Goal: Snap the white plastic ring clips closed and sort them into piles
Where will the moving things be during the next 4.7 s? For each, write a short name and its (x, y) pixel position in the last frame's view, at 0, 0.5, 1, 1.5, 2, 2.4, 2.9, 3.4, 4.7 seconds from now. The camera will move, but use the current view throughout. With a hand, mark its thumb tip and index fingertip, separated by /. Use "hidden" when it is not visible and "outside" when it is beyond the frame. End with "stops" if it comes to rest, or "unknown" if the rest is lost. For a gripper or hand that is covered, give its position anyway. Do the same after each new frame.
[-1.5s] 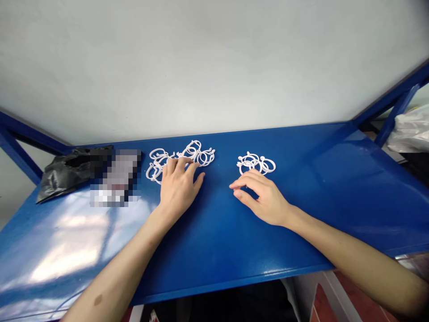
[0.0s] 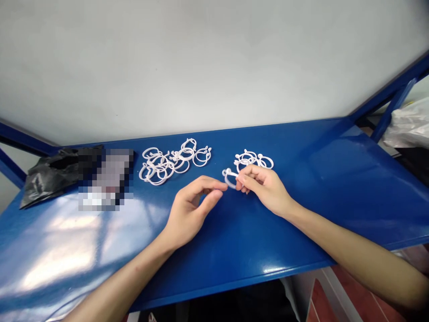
white plastic ring clip: (231, 179) (232, 177) (232, 178) (233, 179) (228, 185) (227, 194) (243, 173) (243, 166) hidden
white plastic ring clip: hidden hidden hidden hidden hidden hidden hidden (212, 169) (233, 181)
left hand: (221, 191)/(227, 189) (211, 181)/(216, 185) (213, 181)/(217, 185) (213, 180)/(215, 184) (221, 182)/(223, 182) (224, 187)/(227, 188) (208, 174)/(210, 162) (212, 178)/(215, 178) (218, 181)/(220, 168)
right hand: (238, 176)/(239, 184) (241, 173)/(237, 169) (242, 174)/(238, 170) (242, 176)/(239, 172) (237, 187)/(232, 179) (231, 193)/(227, 193) (243, 170)/(236, 169) (243, 171)/(236, 165) (237, 179)/(228, 175)

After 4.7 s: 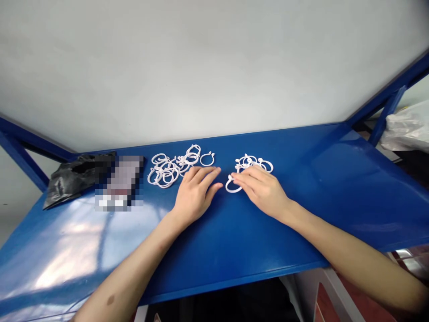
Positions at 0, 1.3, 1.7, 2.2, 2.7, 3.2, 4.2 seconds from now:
white plastic ring clip: (207, 159) (229, 188) (226, 192) (226, 198) (243, 169) (244, 172) hidden
left hand: (220, 184)/(222, 172) (223, 189)/(223, 187) (223, 187)/(225, 186) (224, 193)/(227, 193) (207, 174)/(206, 165) (190, 171)/(189, 173) (223, 189)/(224, 189)
right hand: (238, 181)/(229, 178) (233, 191)/(228, 184) (232, 195)/(226, 192) (232, 201)/(225, 201) (248, 166)/(242, 163) (256, 156)/(254, 154) (233, 192)/(230, 190)

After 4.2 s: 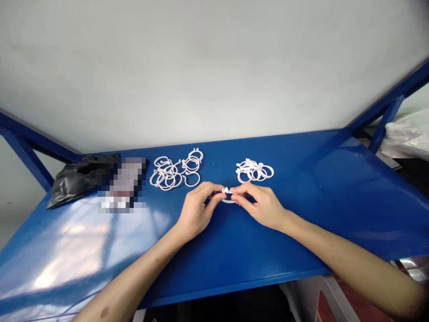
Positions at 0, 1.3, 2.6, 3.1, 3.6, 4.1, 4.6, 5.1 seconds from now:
white plastic ring clip: (228, 195) (240, 191) stops
white plastic ring clip: (192, 179) (207, 177) (227, 200) (251, 186) hidden hidden hidden (254, 187)
white plastic ring clip: hidden hidden hidden hidden (224, 180) (226, 196) (228, 194) (227, 203)
left hand: (224, 193)/(225, 193) (210, 183)/(208, 186) (223, 196)/(226, 200) (190, 174)/(190, 170) (214, 191)/(221, 188) (223, 194)/(223, 195) (223, 191)/(221, 188) (225, 200)/(228, 205)
right hand: (234, 196)/(231, 193) (249, 167)/(245, 163) (233, 204)/(223, 203) (253, 179)/(246, 181) (235, 190)/(232, 178) (237, 192)/(233, 188) (233, 193)/(232, 192) (234, 207)/(230, 211)

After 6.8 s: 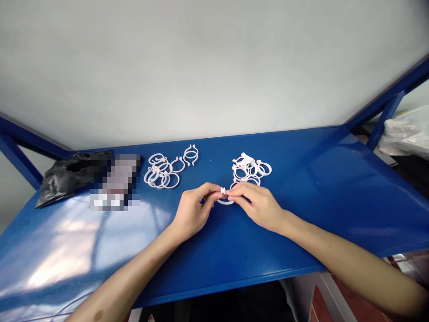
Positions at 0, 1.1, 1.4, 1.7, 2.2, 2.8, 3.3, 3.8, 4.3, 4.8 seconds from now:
white plastic ring clip: (225, 196) (256, 171) hidden hidden hidden hidden hidden hidden hidden hidden
white plastic ring clip: (190, 158) (195, 168) (224, 188) (228, 192) (229, 195) (228, 196) (253, 174) hidden hidden hidden
white plastic ring clip: (191, 152) (191, 152) (191, 152) (191, 152) (191, 152) (191, 152) (193, 158) (225, 183) (226, 195) (225, 195)
left hand: (221, 192)/(222, 193) (199, 172)/(202, 167) (217, 192)/(222, 184) (220, 194)/(220, 182) (224, 193)/(223, 187) (224, 192)/(226, 191) (194, 172)/(196, 160) (224, 198)/(232, 198) (222, 195)/(225, 194) (225, 195)/(228, 192)
right hand: (231, 197)/(227, 198) (254, 166)/(250, 167) (233, 191)/(229, 180) (231, 193)/(228, 186) (233, 192)/(228, 191) (232, 196)/(224, 195) (249, 168)/(246, 166) (232, 189)/(229, 181) (231, 197)/(229, 200) (232, 197)/(226, 199)

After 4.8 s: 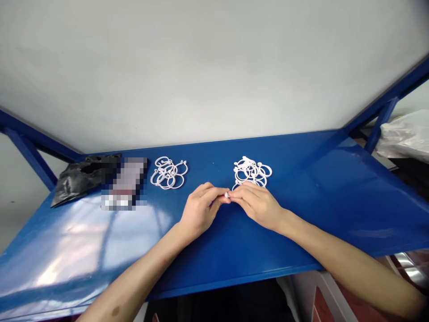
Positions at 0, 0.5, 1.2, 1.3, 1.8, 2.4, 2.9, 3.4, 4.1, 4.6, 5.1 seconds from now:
white plastic ring clip: (227, 195) (262, 173) (274, 186) stops
white plastic ring clip: hidden hidden (228, 186) (230, 187) (225, 198) (242, 178) hidden hidden hidden hidden hidden
white plastic ring clip: hidden hidden (182, 168) (182, 168) (182, 168) (182, 168) (194, 167) (223, 190) (228, 196) (240, 189) (239, 190)
left hand: (227, 196)/(230, 193) (187, 182)/(185, 184) (224, 201)/(232, 201) (226, 202)/(233, 199) (221, 192)/(223, 196) (191, 174)/(186, 166) (197, 175)/(196, 176) (230, 206)/(234, 207) (224, 194)/(225, 197) (222, 190)/(221, 183) (184, 171)/(183, 168)
right hand: (233, 197)/(228, 199) (261, 169)/(258, 170) (234, 192)/(232, 187) (237, 190)/(235, 183) (233, 199)/(222, 196) (240, 176)/(236, 175) (241, 179)/(235, 171) (229, 194)/(228, 188) (232, 196)/(230, 199) (242, 184)/(237, 186) (260, 164)/(257, 164)

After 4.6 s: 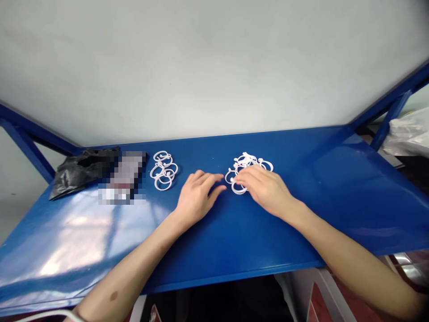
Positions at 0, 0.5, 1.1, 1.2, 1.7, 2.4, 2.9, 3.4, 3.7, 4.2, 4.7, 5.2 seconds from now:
white plastic ring clip: hidden hidden hidden (182, 169) (186, 169) (194, 170) (209, 174) (230, 194) (230, 194) (228, 191) (228, 195) (227, 195)
left hand: (221, 186)/(221, 179) (183, 167)/(182, 163) (188, 173)/(187, 169) (187, 169)/(189, 166) (182, 172)/(183, 167) (192, 175)/(191, 170) (205, 180)/(206, 182) (223, 202)/(224, 202) (223, 201)/(224, 201) (216, 182)/(219, 189) (216, 187)/(221, 192) (218, 191)/(221, 194)
right hand: (242, 180)/(236, 182) (261, 160)/(258, 160) (241, 179)/(240, 178) (240, 182)/(238, 180) (238, 186)/(235, 182) (234, 190)/(230, 188) (233, 191)/(229, 186) (233, 193)/(228, 190) (231, 199)/(229, 190) (231, 200)/(233, 196) (233, 208)/(234, 202) (232, 206)/(231, 198)

